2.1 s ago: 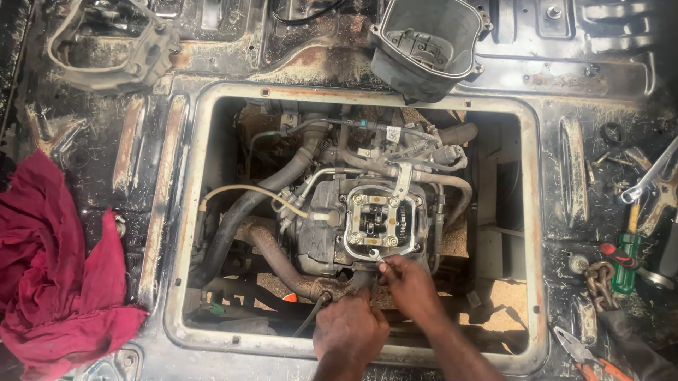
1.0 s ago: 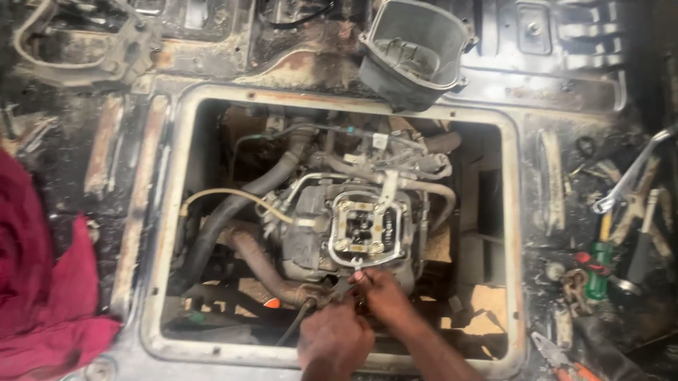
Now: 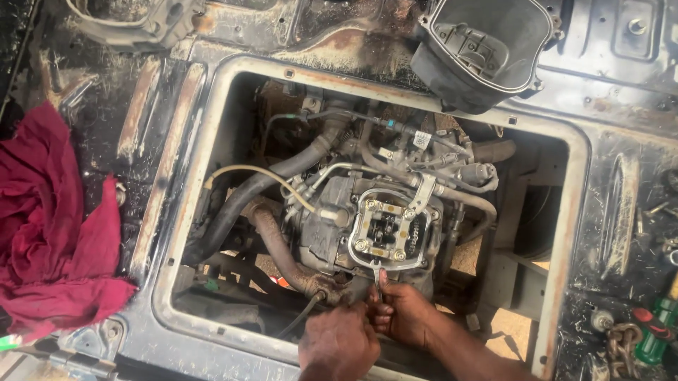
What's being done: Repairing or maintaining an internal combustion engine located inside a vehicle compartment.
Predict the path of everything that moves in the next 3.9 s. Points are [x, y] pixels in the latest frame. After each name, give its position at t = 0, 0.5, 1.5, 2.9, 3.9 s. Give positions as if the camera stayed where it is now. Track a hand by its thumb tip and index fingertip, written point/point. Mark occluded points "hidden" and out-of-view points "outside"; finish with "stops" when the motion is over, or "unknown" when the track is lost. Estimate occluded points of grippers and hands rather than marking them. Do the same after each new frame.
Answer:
small silver open-end wrench: [377, 277] [375, 275] [370, 294] [379, 268] [377, 264]
left hand: [364, 326]/[361, 320] [363, 330]/[360, 318] [369, 307]/[360, 307] [371, 276]/[355, 276] [375, 269]/[358, 283]
right hand: [378, 283]/[378, 298] [375, 283]/[383, 300] [389, 350]/[398, 338] [439, 349]/[445, 349] [435, 346]/[442, 340]

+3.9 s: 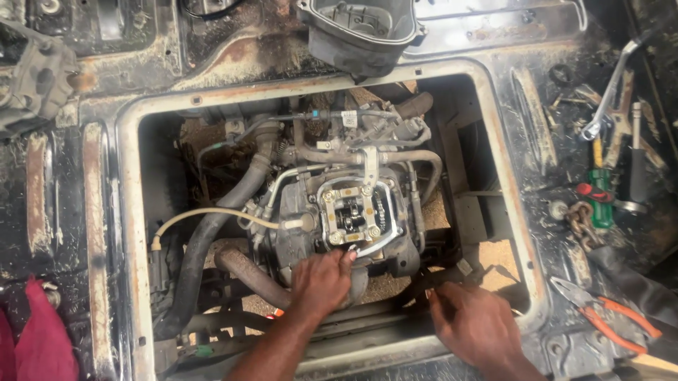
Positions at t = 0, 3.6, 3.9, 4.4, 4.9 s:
small silver open-end wrench: [353, 250] [338, 255] stops
orange-handled pliers: [591, 306] [502, 302] [396, 285] [357, 271] [358, 264]
left hand: [353, 255]/[343, 276] [334, 265]/[326, 275] [334, 262]/[325, 265] [331, 262]/[323, 261] [331, 261]/[322, 261]
right hand: [432, 296]/[436, 288] [561, 306]/[557, 306] [425, 312]/[424, 308] [376, 272]/[390, 290] [381, 264]/[393, 273]

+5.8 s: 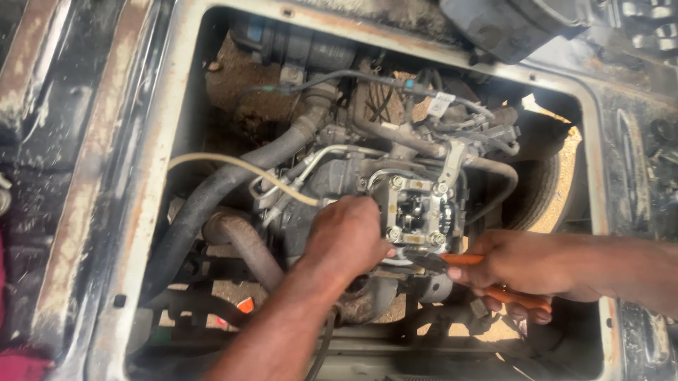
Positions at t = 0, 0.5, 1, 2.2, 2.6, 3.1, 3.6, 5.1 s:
small silver open-end wrench: [396, 253] [391, 262] [390, 260] [388, 284] [402, 290] [412, 289] [410, 284] [413, 275]
orange-handled pliers: [449, 267] [466, 285] [518, 344] [546, 310] [543, 308] [544, 307] [563, 308] [557, 301]
left hand: [392, 255]/[373, 242] [367, 279]/[366, 276] [381, 277]/[370, 280] [393, 282]/[388, 297] [408, 286]/[408, 302] [414, 286]/[424, 310] [423, 292]/[421, 310] [408, 256]/[417, 295]
right hand: [448, 273]/[484, 296] [474, 294]/[493, 321] [527, 375]/[521, 361] [528, 323]/[531, 336] [525, 320]/[534, 341] [529, 321]/[537, 336] [549, 318]/[555, 337] [547, 313]/[553, 320]

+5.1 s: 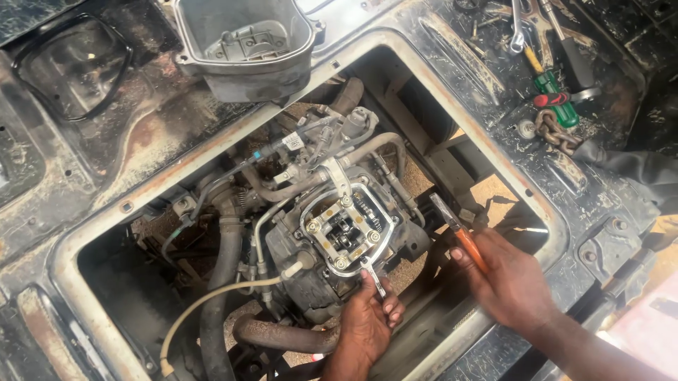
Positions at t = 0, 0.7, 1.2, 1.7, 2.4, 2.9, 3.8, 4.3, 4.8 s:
small silver open-end wrench: [374, 277] [367, 280] [352, 276] [357, 275] [292, 253] [307, 212] [313, 207] stops
orange-handled pliers: [461, 234] [459, 233] [447, 239] [445, 247] [441, 242] [449, 241] [465, 244] stops
left hand: [361, 268]/[386, 287] [356, 262]/[378, 285] [370, 267]/[370, 282] [373, 261]/[374, 279] [298, 264]/[285, 261] [302, 214]/[309, 204] [310, 213]/[316, 201] [310, 223]/[317, 205] [307, 204]/[312, 202]
right hand: [456, 253]/[468, 245] [457, 252]/[470, 244] [454, 259]/[464, 251] [461, 268]/[460, 251] [450, 263]/[448, 238] [450, 261]/[458, 243] [458, 263]/[476, 254] [460, 262]/[475, 254] [463, 264]/[477, 249]

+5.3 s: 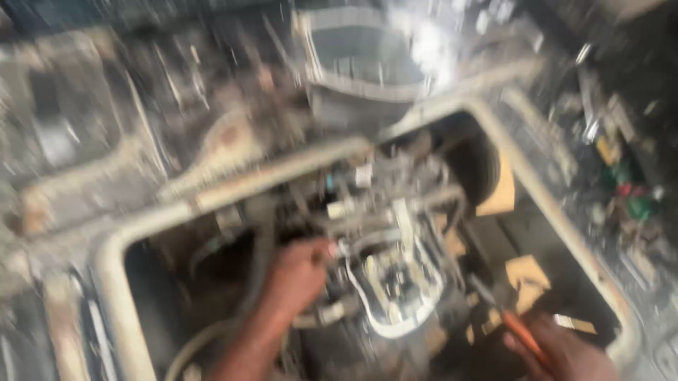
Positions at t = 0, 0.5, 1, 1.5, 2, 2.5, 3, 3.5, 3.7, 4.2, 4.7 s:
small silver open-end wrench: [339, 249] [382, 237] [375, 228] [378, 229] [383, 226] [382, 225] [380, 225] [380, 222] [380, 221] [379, 219] [370, 223]
orange-handled pliers: [506, 316] [529, 307] [555, 325] [500, 253] [415, 215] [402, 212] [400, 213] [403, 213] [410, 215] [559, 281] [589, 309]
left hand: [332, 261]/[340, 248] [376, 234]/[380, 229] [375, 221]/[367, 221] [378, 226]/[373, 226] [382, 227]/[376, 224] [380, 225]/[375, 223] [375, 234]/[382, 226] [372, 221]/[380, 224] [373, 216]/[374, 227] [378, 207]/[377, 214] [350, 233]/[373, 225]
right hand: [518, 343]/[525, 315] [528, 333]/[535, 309] [575, 326]/[570, 314] [524, 282]/[512, 256] [435, 226]/[461, 222] [411, 222]/[445, 219] [412, 227]/[431, 205] [417, 225]/[433, 200] [428, 224]/[451, 211] [579, 304]/[570, 281] [585, 317]/[594, 310]

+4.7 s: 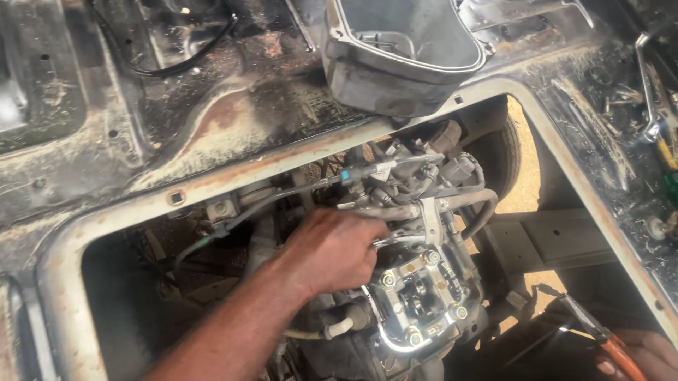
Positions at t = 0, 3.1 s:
small silver open-end wrench: [381, 242] [398, 263]
left hand: [358, 254]/[384, 244] [390, 267]/[399, 263]

